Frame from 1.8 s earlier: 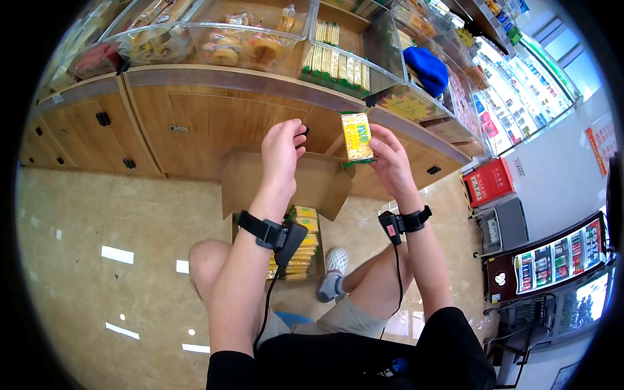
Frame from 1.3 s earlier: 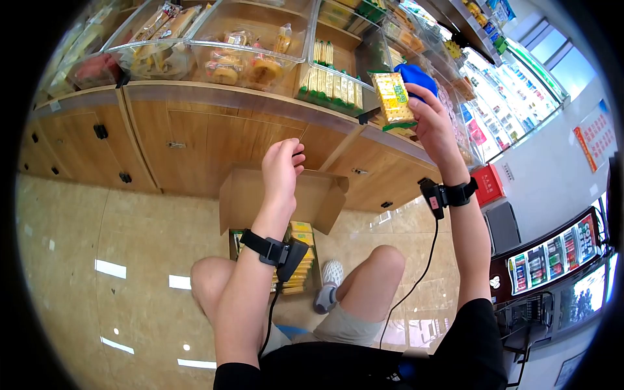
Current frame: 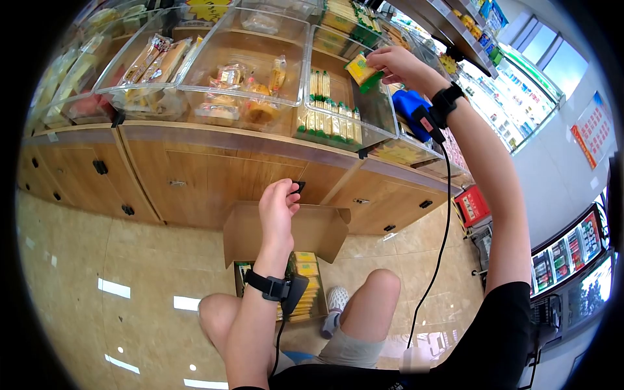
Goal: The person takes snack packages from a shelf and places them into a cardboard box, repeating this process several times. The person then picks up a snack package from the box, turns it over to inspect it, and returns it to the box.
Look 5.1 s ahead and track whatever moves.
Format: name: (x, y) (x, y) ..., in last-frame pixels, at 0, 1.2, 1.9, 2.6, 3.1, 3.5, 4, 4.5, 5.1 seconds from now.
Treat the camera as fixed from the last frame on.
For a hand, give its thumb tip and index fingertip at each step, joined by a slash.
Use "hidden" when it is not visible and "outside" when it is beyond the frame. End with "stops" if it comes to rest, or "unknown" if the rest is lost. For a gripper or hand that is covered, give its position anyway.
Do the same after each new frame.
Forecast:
yellow and green cracker packet: (364, 71) (339, 82) (333, 86) (331, 87) hidden hidden hidden hidden hidden
right hand: (369, 61)/(368, 63) (337, 73)/(344, 77) (332, 85)/(333, 85) (335, 93)/(333, 87) (328, 84)/(323, 77) (322, 92)/(318, 88) (326, 82)/(325, 79) (358, 64)/(352, 67) (397, 124)/(385, 122)

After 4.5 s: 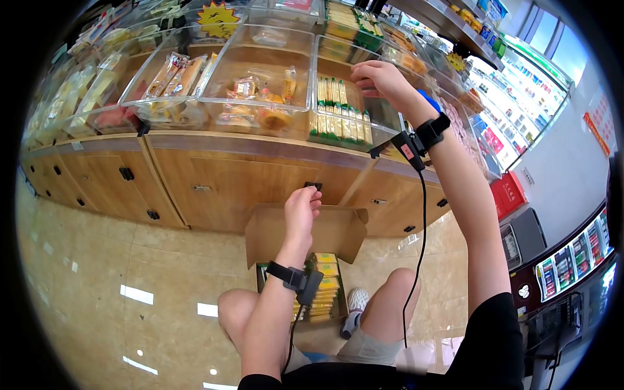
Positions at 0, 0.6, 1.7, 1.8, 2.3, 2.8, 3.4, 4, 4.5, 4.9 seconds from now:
yellow and green cracker packet: hidden hidden hidden hidden (287, 289) (287, 289) (287, 289) (285, 289) (280, 290) (291, 275)
left hand: (312, 188)/(316, 190) (319, 194)/(323, 195) (323, 208)/(324, 210) (324, 209)/(324, 211) (317, 215)/(317, 217) (289, 250)/(287, 253) (273, 277)/(270, 282) (275, 281)/(275, 286) (274, 288)/(270, 292) (280, 275)/(278, 278)
right hand: (357, 69)/(353, 72) (396, 120)/(384, 119) (371, 211)/(367, 214) (369, 214)/(366, 216) (355, 220)/(353, 224) (350, 223)/(348, 226) (345, 224)/(343, 227) (346, 226)/(343, 229) (355, 226)/(352, 230) (355, 226)/(356, 231)

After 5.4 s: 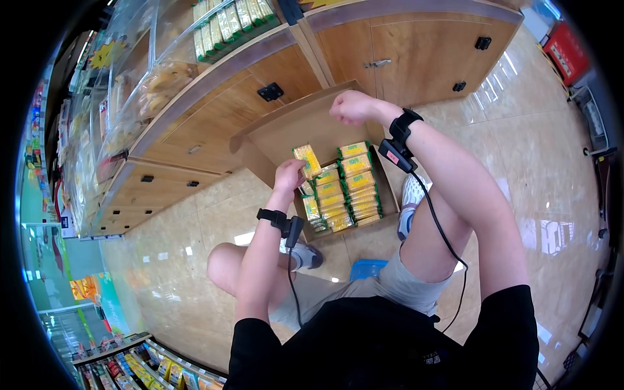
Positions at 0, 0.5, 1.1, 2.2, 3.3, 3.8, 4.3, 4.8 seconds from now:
yellow and green cracker packet: (307, 162) (274, 133) (264, 149) (249, 132) (151, 14) outside outside outside
left hand: (303, 162)/(303, 163) (278, 131)/(282, 129) (276, 138)/(283, 137) (231, 117)/(238, 114) (203, 129)/(213, 121) (202, 124)/(211, 117) (209, 116)/(218, 108) (210, 114)/(218, 107)
right hand: (331, 113)/(337, 117) (318, 121)/(323, 125) (286, 118)/(282, 106) (276, 113)/(273, 104) outside outside outside outside

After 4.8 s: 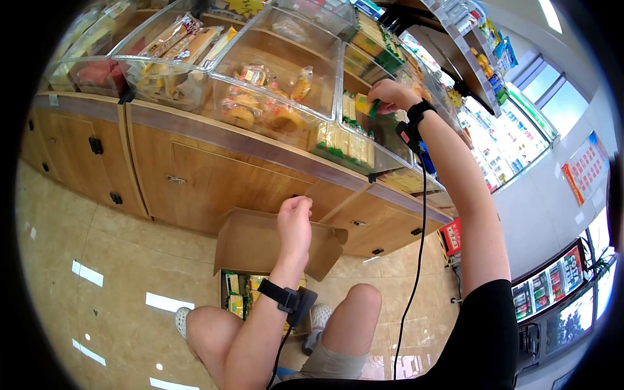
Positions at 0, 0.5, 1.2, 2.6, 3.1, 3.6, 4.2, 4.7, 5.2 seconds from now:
left hand: (307, 200)/(309, 198) (311, 201)/(312, 199) (315, 204)/(319, 205) (316, 210)/(321, 212) (317, 209)/(320, 211) (320, 218)/(321, 219) (318, 226)/(319, 228) (309, 231)/(310, 233) (295, 237)/(295, 239)
right hand: (367, 98)/(373, 100) (359, 105)/(361, 107) (356, 114)/(359, 118) (360, 125)/(362, 131) (372, 114)/(370, 123) (403, 108)/(404, 119) (426, 183)/(423, 194) (380, 223)/(378, 233) (350, 233)/(349, 241)

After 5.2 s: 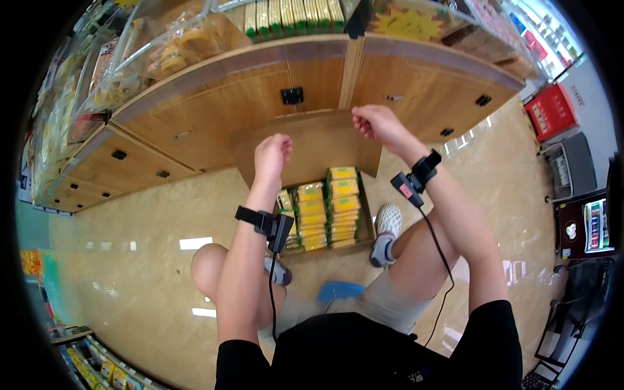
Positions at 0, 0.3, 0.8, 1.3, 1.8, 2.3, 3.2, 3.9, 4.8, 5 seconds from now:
yellow and green cracker packet: hidden (290, 222) (290, 222) (290, 222) (290, 222) (292, 225) (289, 199) (320, 156) (300, 126) (309, 118)
left hand: (283, 136)/(288, 138) (282, 142)/(286, 144) (271, 160)/(273, 164) (273, 193)/(275, 197) (284, 205)/(281, 211) (288, 210)/(289, 216) (280, 186)/(281, 192) (309, 142)/(312, 145) (284, 130)/(287, 126) (291, 125)/(294, 119)
right hand: (356, 111)/(358, 121) (353, 116)/(354, 126) (349, 118)/(351, 126) (344, 125)/(346, 133) (338, 129)/(340, 137) (345, 131)/(348, 138) (369, 131)/(371, 138) (354, 135)/(354, 142) (324, 130)/(321, 132) (336, 112)/(330, 115)

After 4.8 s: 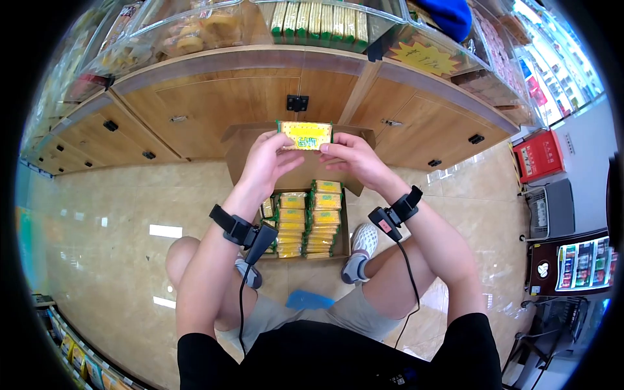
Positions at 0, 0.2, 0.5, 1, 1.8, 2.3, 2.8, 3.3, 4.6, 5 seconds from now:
yellow and green cracker packet: (305, 136) (316, 130) (321, 124) (320, 114) (342, 98) outside outside outside outside outside
left hand: (288, 136)/(290, 133) (296, 133)/(299, 128) (302, 134)/(306, 134) (306, 127)/(309, 128) (212, 95)/(227, 94) (216, 101)/(227, 98) (208, 96)/(219, 94) stops
right hand: (326, 144)/(321, 145) (342, 129)/(334, 130) (350, 124)/(339, 121) (343, 116)/(333, 108) (368, 89)/(363, 74) outside outside outside outside outside

